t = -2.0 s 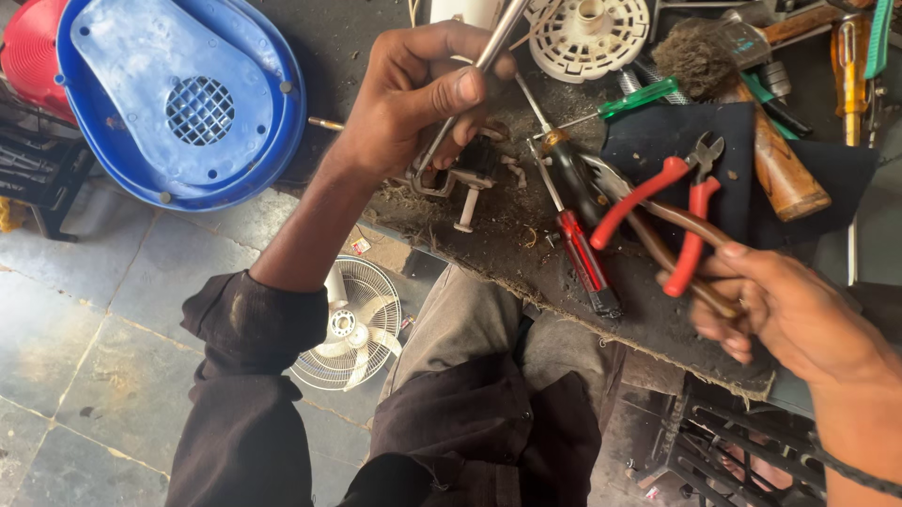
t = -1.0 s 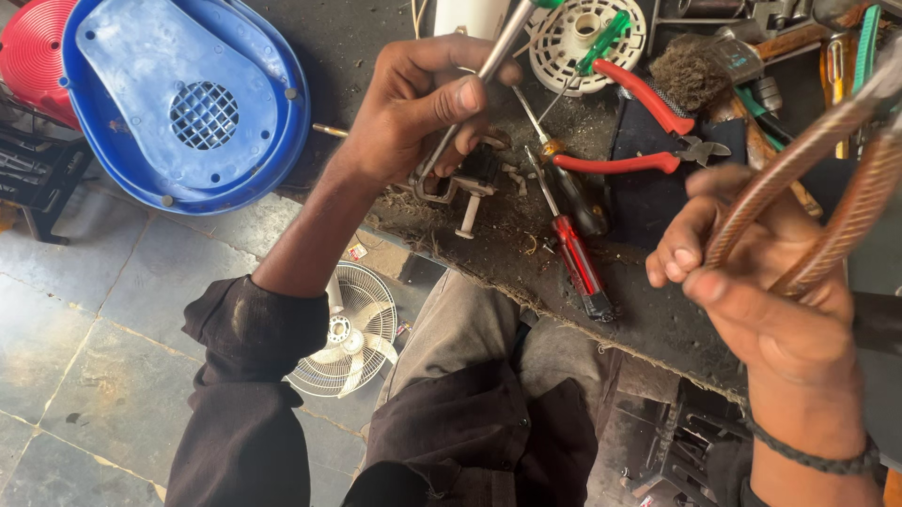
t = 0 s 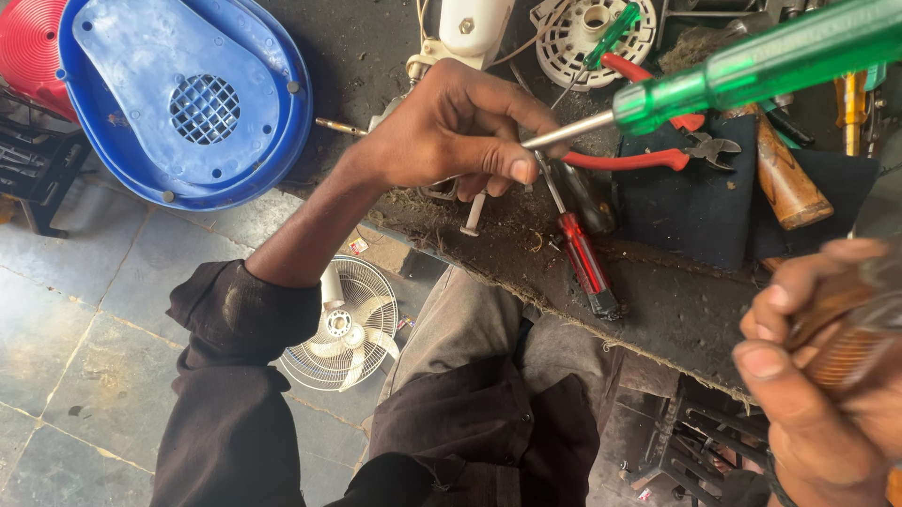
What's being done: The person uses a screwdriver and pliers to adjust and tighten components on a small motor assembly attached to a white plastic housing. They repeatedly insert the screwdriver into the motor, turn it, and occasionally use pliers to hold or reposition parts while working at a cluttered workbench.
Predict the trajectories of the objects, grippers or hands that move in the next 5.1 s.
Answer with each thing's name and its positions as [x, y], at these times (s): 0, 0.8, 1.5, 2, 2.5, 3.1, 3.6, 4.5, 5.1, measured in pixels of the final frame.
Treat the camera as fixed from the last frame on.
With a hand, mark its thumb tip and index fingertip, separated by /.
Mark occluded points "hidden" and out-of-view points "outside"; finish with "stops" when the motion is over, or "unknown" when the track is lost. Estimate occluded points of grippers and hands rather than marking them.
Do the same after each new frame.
large green-handled screwdriver: [620, 113] [621, 116] [616, 106] [629, 193] [611, 161] [611, 130] [625, 142] [624, 146] [624, 153]
brown-handled pliers: [853, 324] [892, 304] [895, 296] outside [882, 273] [875, 271] [885, 282] outside outside
left hand: [532, 166]/[556, 136] [534, 166]/[549, 152] [532, 163]/[546, 152] [531, 200]/[547, 190] [521, 185]/[532, 176] [528, 177]/[547, 155] [537, 179]/[554, 160] [530, 179]/[549, 162] [531, 177]/[538, 172]
right hand: [760, 346]/[825, 280] [792, 318]/[833, 296] [803, 308]/[833, 306] [809, 325]/[835, 338] [763, 331]/[858, 249] [766, 322]/[854, 235] [772, 333]/[865, 254] [802, 333]/outside [763, 332]/[839, 271]

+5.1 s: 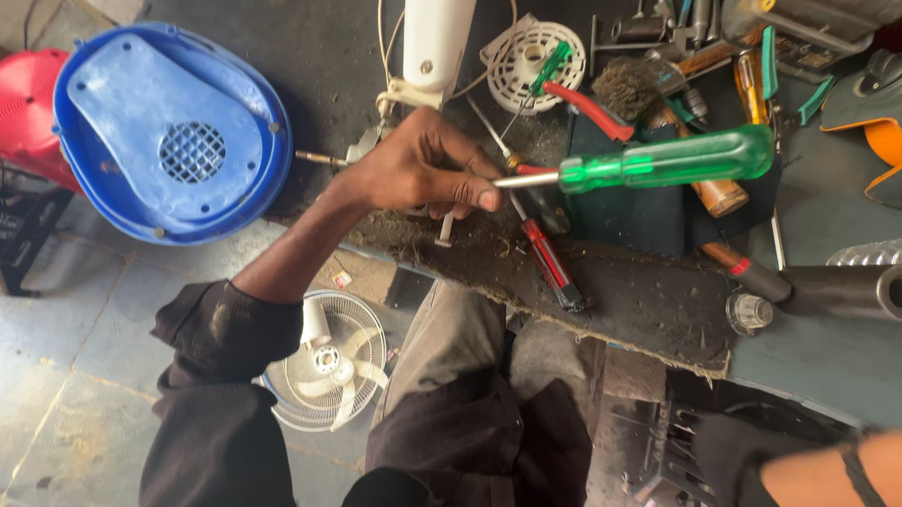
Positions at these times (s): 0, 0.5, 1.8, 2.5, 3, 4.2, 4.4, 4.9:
large green-handled screwdriver: [564, 176] [517, 118] [544, 177] [508, 60] [540, 83] [526, 70] stops
brown-handled pliers: [799, 280] [786, 296] hidden [624, 258] [607, 252] stops
black and amber screwdriver: [513, 159] [513, 159] [513, 159] [513, 159] [513, 159] [574, 224] [585, 228] [514, 253]
fan motor with white housing: [395, 141] [395, 141] [395, 141] [395, 141] [395, 141] [383, 160] [380, 167] [389, 167]
left hand: [490, 200]/[496, 197] [469, 166]/[472, 173] [475, 200]/[485, 194] [480, 111]/[486, 128] [532, 110]/[520, 117] [369, 220]/[331, 157] [376, 224]/[336, 167] [374, 223]/[340, 167]
right hand: [695, 315]/[743, 257] [691, 325]/[735, 298] [699, 324]/[733, 299] [611, 299]/[643, 257] [541, 312]/[571, 282] [642, 258]/[654, 249] [690, 288]/[680, 285] [595, 291]/[583, 285]

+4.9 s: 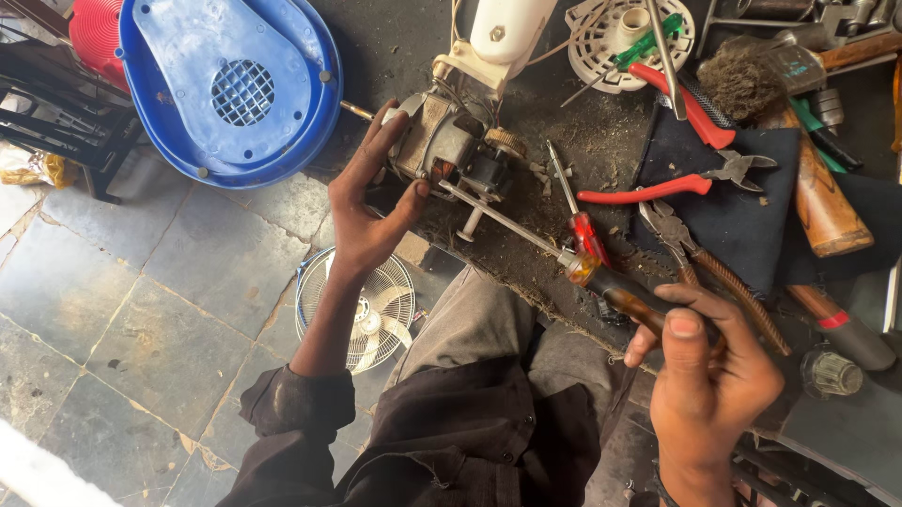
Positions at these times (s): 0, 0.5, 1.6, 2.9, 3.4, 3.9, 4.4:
black and amber screwdriver: [584, 268] [568, 256] [569, 266] [577, 248] [583, 251] [572, 268] [567, 262]
fan motor with white housing: [445, 142] [448, 140] [461, 144] [470, 141] [469, 145] [465, 147] [465, 151]
left hand: [426, 187]/[398, 115] [428, 187]/[400, 116] [428, 82]/[475, 92] [423, 92]/[466, 107] stops
right hand: [675, 314]/[659, 299] [643, 303]/[638, 286] [591, 309]/[590, 270] [589, 292]/[601, 246] [615, 271]/[609, 249] [562, 284]/[591, 247] [547, 251]/[581, 235]

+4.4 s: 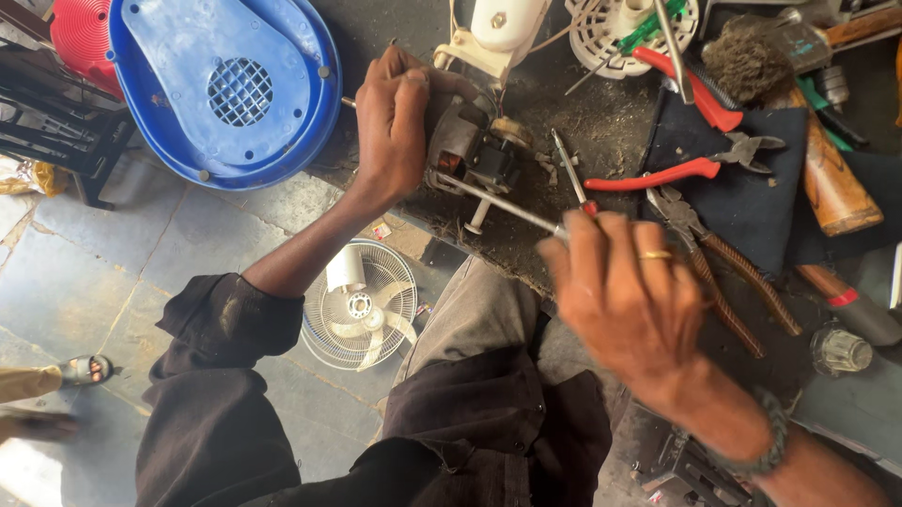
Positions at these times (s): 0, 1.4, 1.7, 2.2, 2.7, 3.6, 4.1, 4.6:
fan motor with white housing: [459, 135] [438, 128] [444, 123] [445, 129] [447, 126] [449, 129] stops
left hand: [411, 78]/[460, 90] [460, 173]/[465, 154] [464, 191]/[466, 172] [465, 201]/[451, 164] [465, 201]/[444, 154] [469, 205]/[450, 154] stops
right hand: [548, 233]/[581, 214] [537, 215]/[538, 194] [535, 214]/[539, 194] [625, 284]/[629, 246] [605, 291]/[614, 243] [590, 276]/[607, 229] [589, 252]/[608, 230] [575, 209]/[574, 205]

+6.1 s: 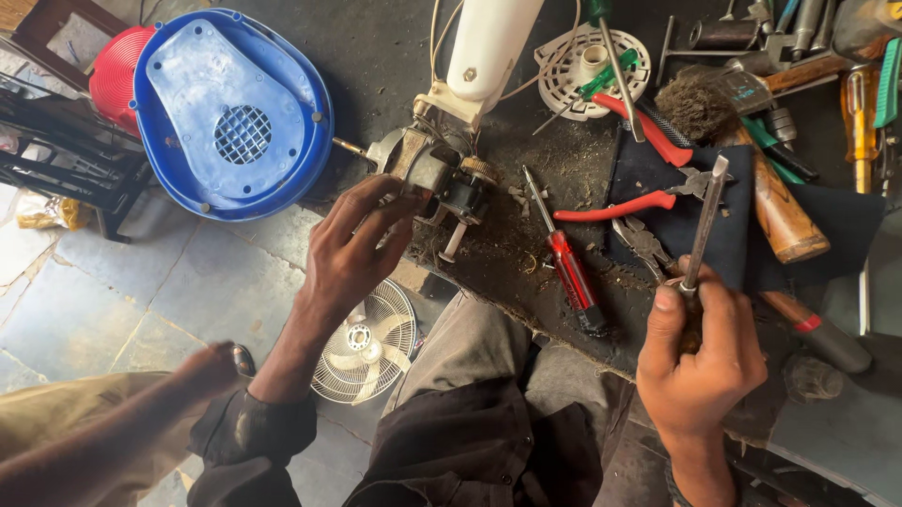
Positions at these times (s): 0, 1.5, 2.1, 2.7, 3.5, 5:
black and amber screwdriver: [688, 290] [661, 279] [658, 276] [650, 274] [645, 276] [653, 272]
long thin motor screw: hidden [374, 201] [376, 205] [376, 206] [376, 206] [523, 232]
left hand: [410, 214]/[411, 203] [409, 213]/[398, 212] [403, 214]/[401, 221] [408, 215]/[404, 223] [418, 215]/[425, 204] [400, 95]/[416, 103]
right hand: [668, 288]/[688, 272] [642, 273]/[675, 260] [638, 270]/[672, 254] [631, 272]/[665, 253] [623, 274]/[660, 253] [641, 277]/[675, 251]

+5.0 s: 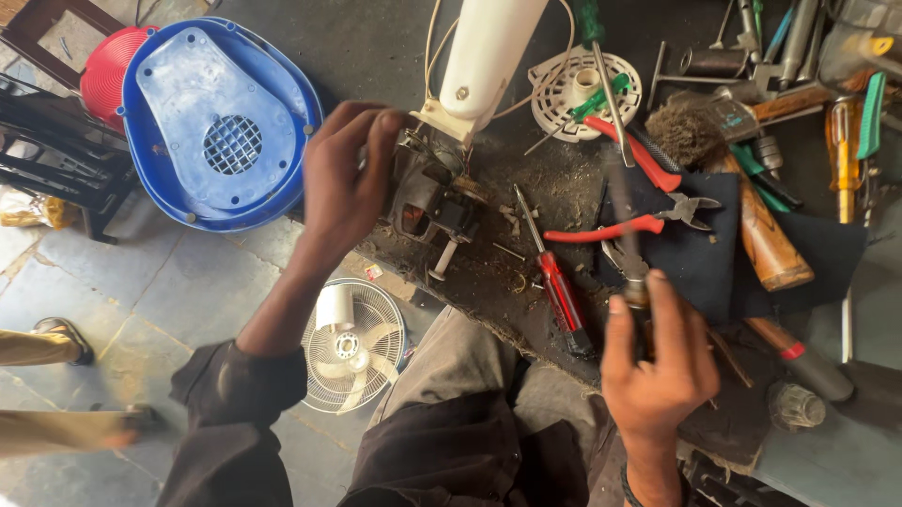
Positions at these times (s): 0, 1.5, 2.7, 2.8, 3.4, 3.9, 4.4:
black and amber screwdriver: [636, 293] [554, 251] [559, 252] [560, 253] [562, 243] [563, 248] [569, 237]
left hand: [389, 116]/[405, 123] [395, 123]/[435, 155] [402, 130]/[439, 161] [402, 128]/[438, 160] [406, 125]/[415, 162] [410, 128]/[416, 164] [409, 135]/[411, 170]
right hand: [624, 297]/[657, 273] [578, 268]/[553, 252] [587, 276]/[569, 262] [586, 273]/[567, 270] [563, 267]/[571, 235] [559, 279]/[579, 245] [568, 279]/[606, 257]

